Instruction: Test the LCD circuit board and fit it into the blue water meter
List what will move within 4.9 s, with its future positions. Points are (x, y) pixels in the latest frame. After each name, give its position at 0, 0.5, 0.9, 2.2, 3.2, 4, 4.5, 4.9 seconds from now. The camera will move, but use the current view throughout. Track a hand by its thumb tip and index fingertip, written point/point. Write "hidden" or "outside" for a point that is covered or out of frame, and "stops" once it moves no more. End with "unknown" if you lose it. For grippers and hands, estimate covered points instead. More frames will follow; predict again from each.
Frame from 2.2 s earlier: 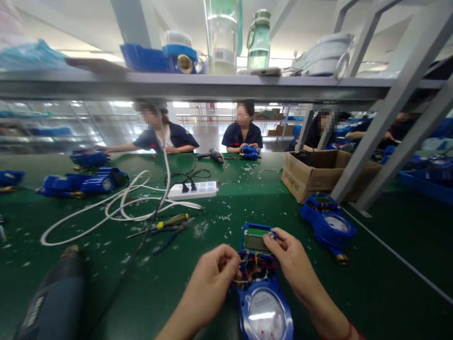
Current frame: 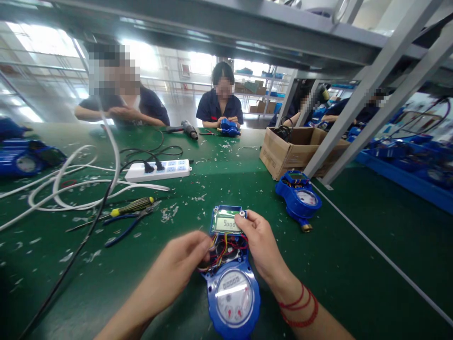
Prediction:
blue water meter: (233, 290) (233, 294) (234, 294) (232, 299) (229, 301) stops
LCD circuit board in blue holder: (228, 222) (227, 228) (228, 229) (227, 234) stops
left hand: (214, 242)/(212, 258) (217, 248)/(213, 260) (218, 257)/(216, 268) (214, 264)/(215, 264) (218, 262)/(217, 264) (219, 261)/(219, 267) stops
right hand: (237, 215)/(233, 220) (237, 221)/(234, 227) (235, 222)/(236, 231) (245, 237)/(245, 227) (222, 260)/(221, 264) (224, 264)/(222, 262) (227, 259)/(224, 264) (225, 261)/(221, 259)

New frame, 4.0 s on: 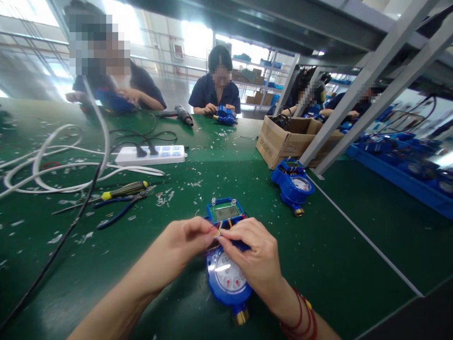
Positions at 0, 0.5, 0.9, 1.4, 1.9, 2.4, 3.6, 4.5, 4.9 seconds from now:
left hand: (219, 235)/(217, 242) (219, 236)/(217, 244) (219, 233)/(218, 242) (219, 233)/(216, 243) (218, 231)/(215, 238) (220, 231)/(216, 238) (222, 226)/(219, 233) (218, 235)/(219, 244) (218, 234)/(219, 242)
right hand: (223, 239)/(221, 237) (226, 234)/(223, 239) (224, 236)/(220, 234) (223, 233)/(219, 237) (231, 230)/(226, 231) (239, 203)/(235, 204) (246, 208)/(253, 205) (247, 209)/(255, 199) (220, 239)/(220, 234)

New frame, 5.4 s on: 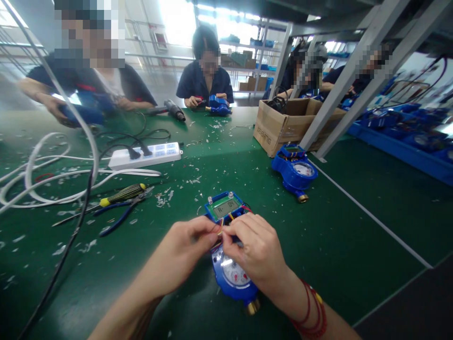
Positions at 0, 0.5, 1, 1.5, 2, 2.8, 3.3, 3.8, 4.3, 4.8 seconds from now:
blue water meter: (232, 267) (238, 257) (235, 257) (235, 256) (232, 247) (221, 229) stops
LCD circuit board in blue holder: (225, 207) (225, 207) (235, 210) (263, 236) (273, 263) (248, 294) (248, 287) (245, 286) (254, 276) (263, 265)
left hand: (223, 232)/(224, 242) (218, 229)/(216, 240) (210, 221)/(213, 226) (219, 234)/(205, 207) (243, 257)/(219, 218) (191, 263)/(209, 234) unknown
right hand: (229, 230)/(228, 240) (240, 180)/(235, 179) (235, 202)/(245, 196) (272, 236)/(258, 224) (286, 266)/(271, 258) (256, 308)/(247, 280) (257, 303)/(249, 282) (254, 301)/(246, 276) (262, 281)/(252, 262) (270, 255)/(258, 252)

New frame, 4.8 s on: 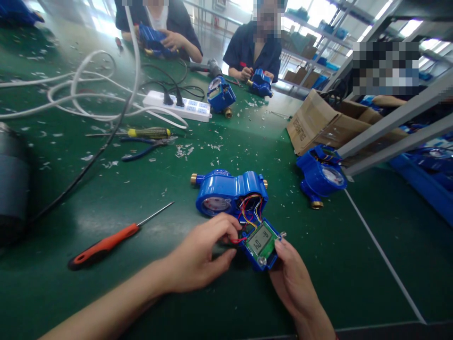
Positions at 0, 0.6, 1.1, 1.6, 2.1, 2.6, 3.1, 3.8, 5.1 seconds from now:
LCD circuit board in blue holder: (261, 244) (266, 240) (264, 243) (254, 246) (253, 243) (256, 244) (248, 246) (240, 256) (241, 251)
left hand: (232, 253)/(238, 247) (229, 246)/(237, 245) (240, 240)/(235, 248) (234, 240)/(230, 244) (228, 241)/(230, 246) (236, 240)/(231, 254) (231, 233)/(229, 242) (230, 231)/(235, 222) (235, 227)/(233, 236)
right hand: (272, 238)/(261, 231) (277, 240)/(268, 232) (272, 251)/(267, 235) (260, 262)/(257, 242) (260, 252)/(257, 242) (270, 247)/(260, 238) (261, 254)/(252, 238) (248, 265)/(241, 249) (239, 221)/(236, 225)

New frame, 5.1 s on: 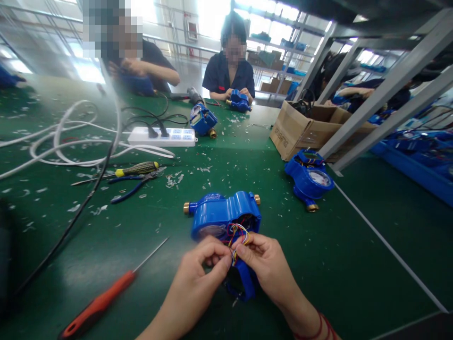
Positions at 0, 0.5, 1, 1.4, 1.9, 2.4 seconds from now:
left hand: (233, 254)/(233, 263) (231, 253)/(228, 267) (230, 253)/(226, 267) (230, 255)/(225, 269) stops

